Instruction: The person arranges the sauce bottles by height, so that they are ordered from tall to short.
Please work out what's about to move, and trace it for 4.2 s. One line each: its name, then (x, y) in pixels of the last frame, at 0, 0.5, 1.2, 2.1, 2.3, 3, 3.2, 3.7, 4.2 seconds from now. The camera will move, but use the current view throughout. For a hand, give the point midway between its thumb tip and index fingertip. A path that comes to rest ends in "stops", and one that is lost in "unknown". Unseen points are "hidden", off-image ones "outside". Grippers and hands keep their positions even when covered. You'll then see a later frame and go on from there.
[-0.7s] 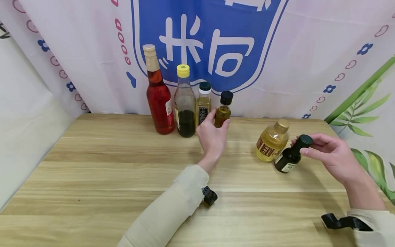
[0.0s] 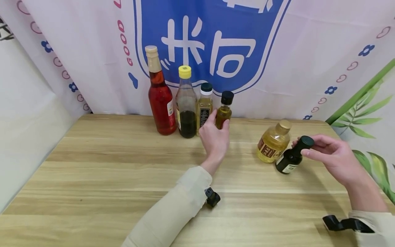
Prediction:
left hand: (217, 113) (216, 114) (230, 117) (267, 134) (269, 134) (270, 136) stops

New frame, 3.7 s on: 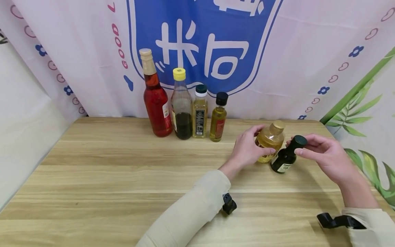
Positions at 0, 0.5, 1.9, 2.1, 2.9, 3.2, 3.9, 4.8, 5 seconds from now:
squat yellow oil bottle with gold cap: (269, 141) (269, 141) (252, 125) (247, 124) (242, 124) stops
small dark bottle with green cap: (287, 155) (287, 155) (287, 155) (287, 155) (286, 155) (287, 155) (287, 155) (286, 148) (281, 139)
left hand: (264, 137) (264, 138) (247, 122) (243, 121) (237, 121) (237, 119) stops
right hand: (289, 147) (289, 147) (289, 147) (289, 147) (288, 147) (288, 147) (288, 147) (285, 137) (280, 130)

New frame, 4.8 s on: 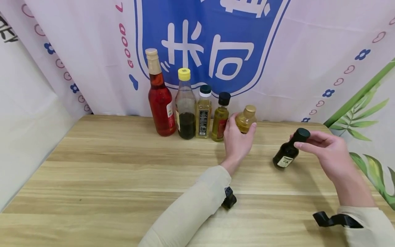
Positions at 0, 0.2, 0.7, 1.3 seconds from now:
small dark bottle with green cap: (289, 150) (284, 141) (269, 131) (265, 129)
right hand: (288, 139) (284, 131) (269, 120) (264, 119)

